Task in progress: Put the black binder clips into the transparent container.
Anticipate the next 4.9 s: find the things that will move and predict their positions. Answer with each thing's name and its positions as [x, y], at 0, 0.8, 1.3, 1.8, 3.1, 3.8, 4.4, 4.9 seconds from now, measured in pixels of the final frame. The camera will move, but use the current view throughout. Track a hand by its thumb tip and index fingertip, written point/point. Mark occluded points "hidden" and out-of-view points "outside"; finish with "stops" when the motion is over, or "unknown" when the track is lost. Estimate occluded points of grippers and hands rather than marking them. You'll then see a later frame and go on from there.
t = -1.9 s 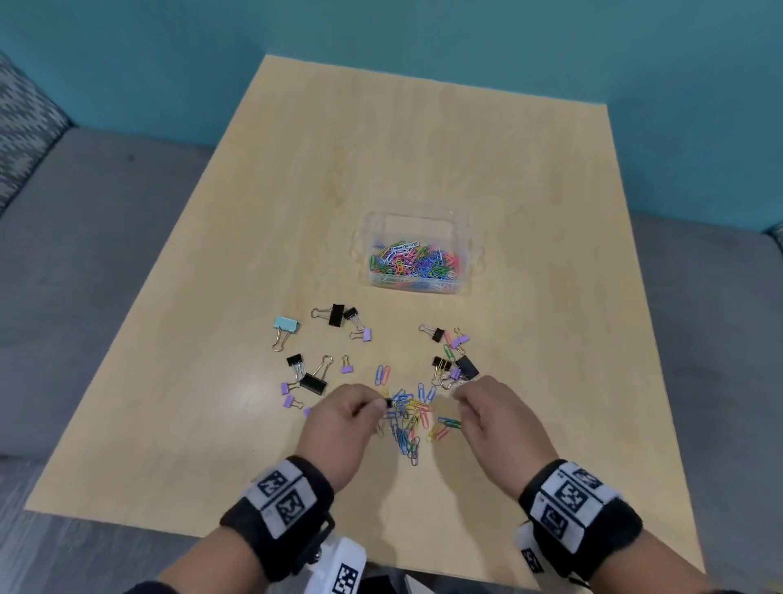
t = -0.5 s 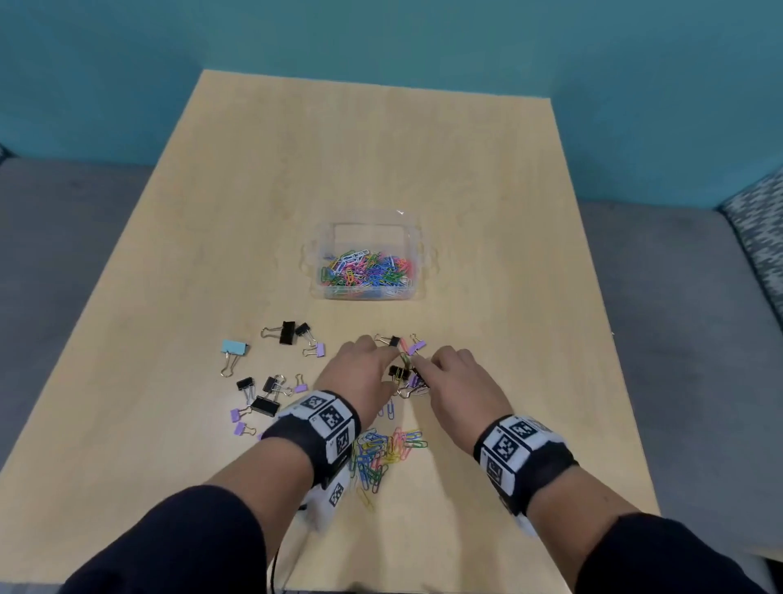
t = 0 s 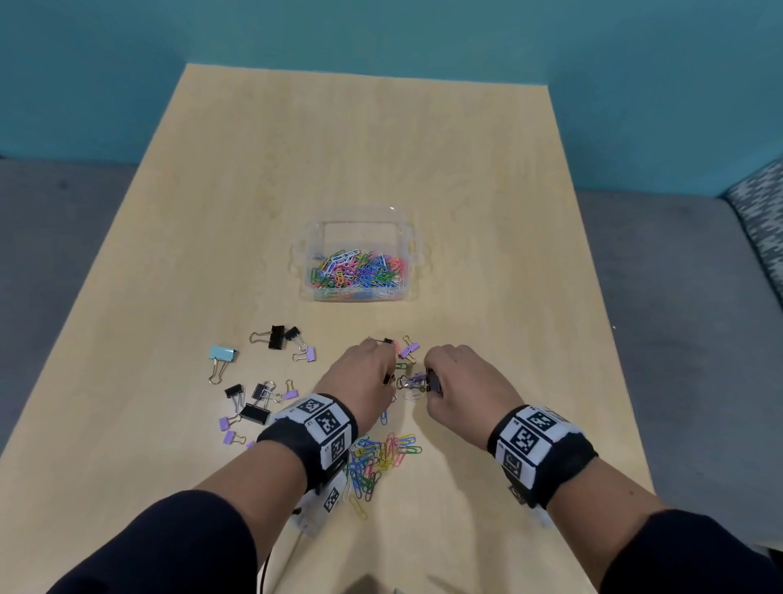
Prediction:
large black binder clip: [432, 382] [471, 368] stops
medium black binder clip: [390, 378] [364, 381] [333, 371] stops
bunch of colored paper clips: [377, 459] [377, 459] [377, 459] [372, 456] [348, 470] [358, 450] [370, 436] [361, 432]
left hand: [389, 385]/[386, 375] [356, 380]/[361, 376] [358, 398]/[400, 349] [364, 379]/[397, 338] [324, 495]/[332, 455] [347, 473]/[354, 441] [333, 454]/[334, 454] [353, 427]/[359, 417]
right hand: [438, 390]/[434, 380] [442, 410]/[433, 399] [431, 453]/[404, 392] [428, 450]/[401, 406] [375, 486]/[369, 444] [399, 470]/[376, 446] [399, 436]/[398, 439] [380, 436]/[375, 426]

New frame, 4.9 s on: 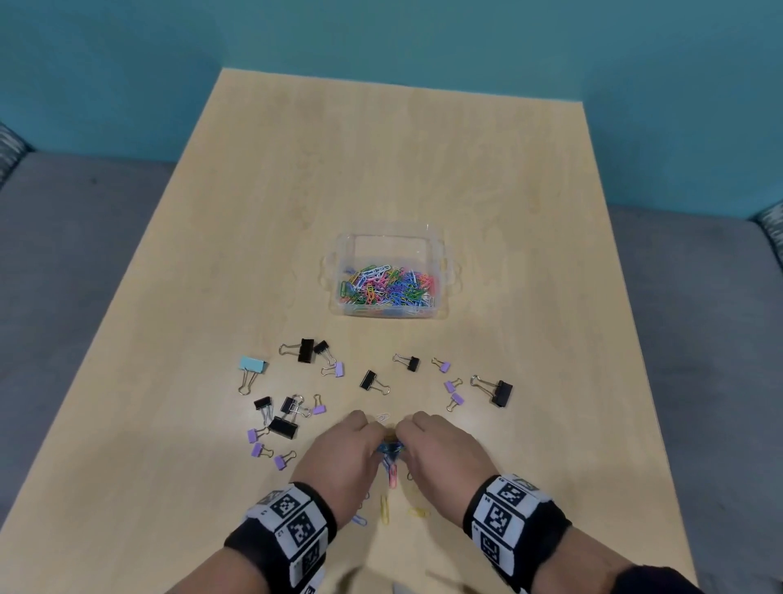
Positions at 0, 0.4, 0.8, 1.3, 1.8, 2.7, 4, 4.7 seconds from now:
bunch of colored paper clips: [389, 453] [394, 456] [393, 468] [400, 466] [397, 480] [389, 465] [390, 472] [364, 492]
left hand: [381, 447]/[386, 437] [373, 443]/[362, 445] [381, 271]/[379, 268] [353, 475]/[379, 436] [351, 509]/[366, 466] [368, 481]/[366, 478] [343, 398]/[368, 384] [333, 477]/[360, 452]
right hand: [407, 457]/[402, 448] [422, 437]/[423, 443] [414, 282]/[411, 282] [445, 498]/[426, 455] [454, 530]/[437, 476] [425, 488]/[410, 476] [437, 409]/[422, 397] [408, 506]/[382, 459]

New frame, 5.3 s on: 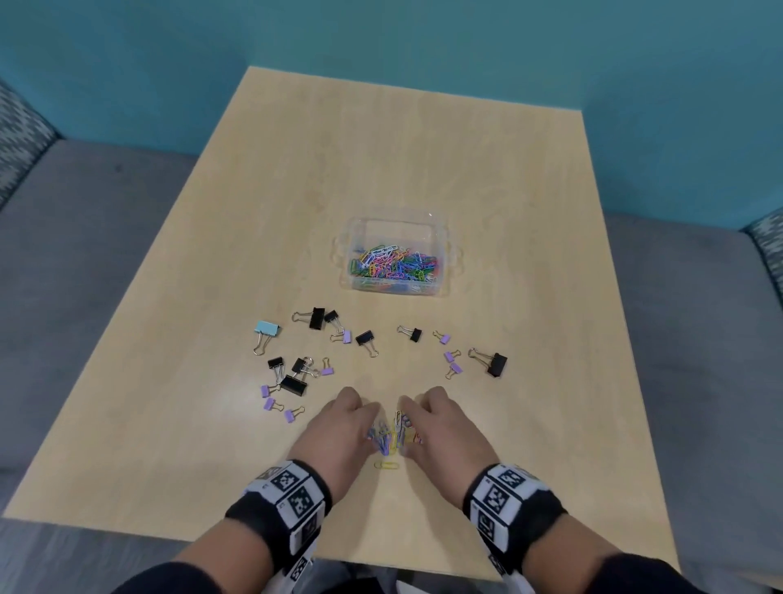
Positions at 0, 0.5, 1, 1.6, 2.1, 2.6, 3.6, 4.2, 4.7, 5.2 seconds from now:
bunch of colored paper clips: [390, 435] [391, 419] [396, 414] [396, 414] [391, 418] [396, 422] [395, 414] [389, 426] [390, 438] [391, 426]
left hand: [376, 440]/[377, 412] [363, 423]/[370, 419] [372, 375]/[368, 374] [362, 300]/[370, 291] [377, 424]/[387, 388] [354, 427]/[375, 419] [364, 257]/[370, 252] [367, 417]/[374, 408] [383, 466]/[380, 417] [370, 423]/[380, 419]
right hand: [404, 450]/[403, 408] [440, 435]/[420, 424] [439, 384]/[431, 379] [446, 301]/[436, 288] [422, 428]/[410, 400] [444, 446]/[422, 428] [431, 259]/[429, 265] [420, 444]/[407, 437] [428, 455]/[411, 415] [414, 436]/[406, 432]

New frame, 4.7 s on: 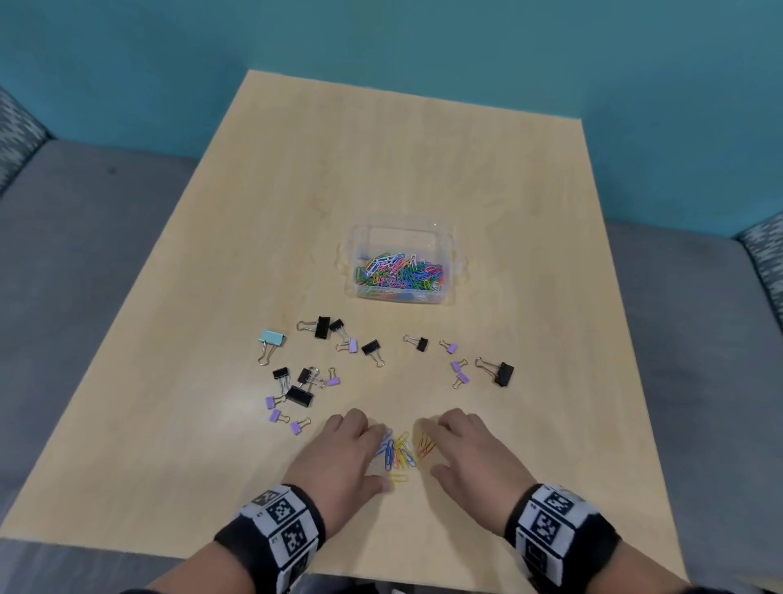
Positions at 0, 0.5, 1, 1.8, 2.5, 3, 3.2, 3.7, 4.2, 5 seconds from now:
bunch of colored paper clips: [400, 451] [401, 438] [404, 417] [401, 410] [401, 410] [399, 417] [399, 417] [392, 424] [391, 428] [394, 433]
left hand: [393, 479]/[388, 428] [378, 435]/[388, 430] [373, 391]/[377, 395] [371, 397]/[386, 394] [376, 387]/[375, 394] [390, 252]/[394, 248] [372, 294]/[373, 290] [389, 445]/[357, 423] [370, 433]/[376, 411] [379, 419]/[377, 419]
right hand: [437, 467]/[419, 426] [422, 447]/[414, 443] [434, 400]/[423, 393] [424, 397]/[414, 397] [436, 409]/[423, 406] [432, 263]/[434, 259] [449, 303]/[442, 300] [389, 460]/[419, 422] [416, 440]/[402, 412] [416, 426]/[415, 424]

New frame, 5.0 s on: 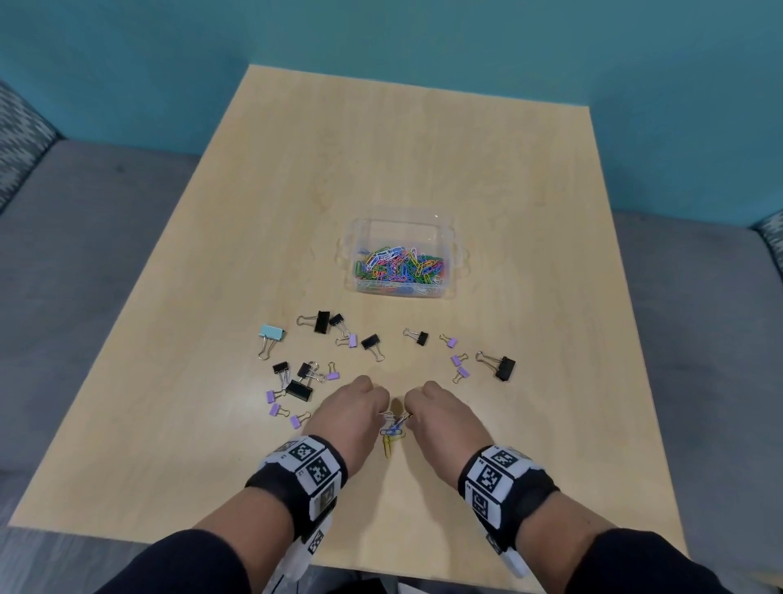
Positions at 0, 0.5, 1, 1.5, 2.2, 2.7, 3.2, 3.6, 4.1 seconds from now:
left hand: [378, 414]/[376, 414] [379, 411]/[381, 408] [370, 407]/[373, 407] [377, 271]/[383, 267] [364, 453]/[367, 450] [343, 417]/[382, 401] [366, 432]/[369, 427] [358, 425]/[359, 429] [345, 446]/[365, 436]
right hand: [416, 420]/[414, 418] [413, 413]/[409, 411] [417, 417]/[399, 414] [434, 262]/[438, 267] [421, 439]/[423, 432] [422, 436]/[414, 428] [411, 437]/[410, 431] [424, 437]/[416, 436] [425, 433]/[413, 429]

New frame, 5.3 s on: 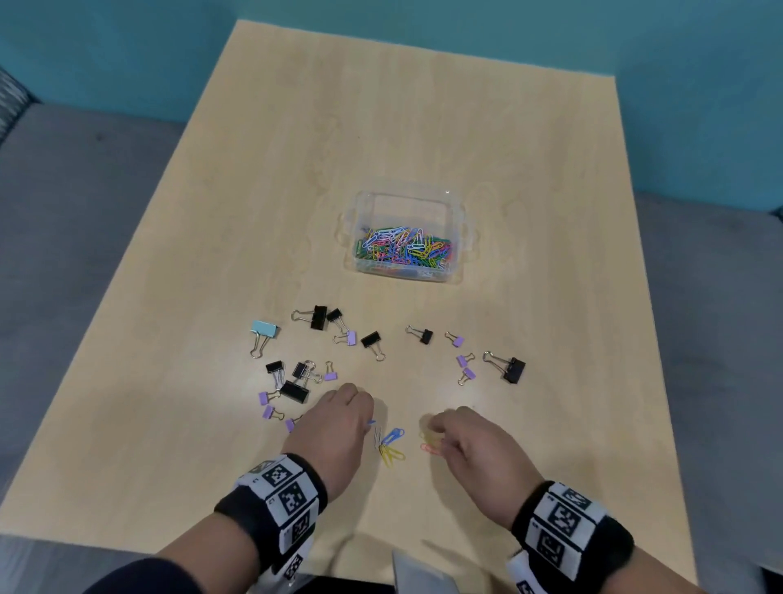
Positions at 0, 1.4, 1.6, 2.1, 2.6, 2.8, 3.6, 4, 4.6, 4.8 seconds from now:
left hand: [358, 419]/[363, 424] [379, 326]/[384, 328] [381, 454]/[391, 424] [358, 453]/[395, 437] [367, 456]/[397, 439] [367, 457]/[399, 443] [383, 236]/[394, 237] [393, 257]/[397, 260] [364, 469]/[386, 435] [370, 466]/[396, 440]
right hand: [443, 445]/[424, 431] [461, 488]/[427, 460] [450, 480]/[427, 460] [444, 239]/[433, 235] [451, 410]/[442, 410] [449, 464]/[441, 462] [417, 451]/[396, 432] [440, 481]/[410, 451] [454, 313]/[448, 310] [454, 247]/[448, 237]

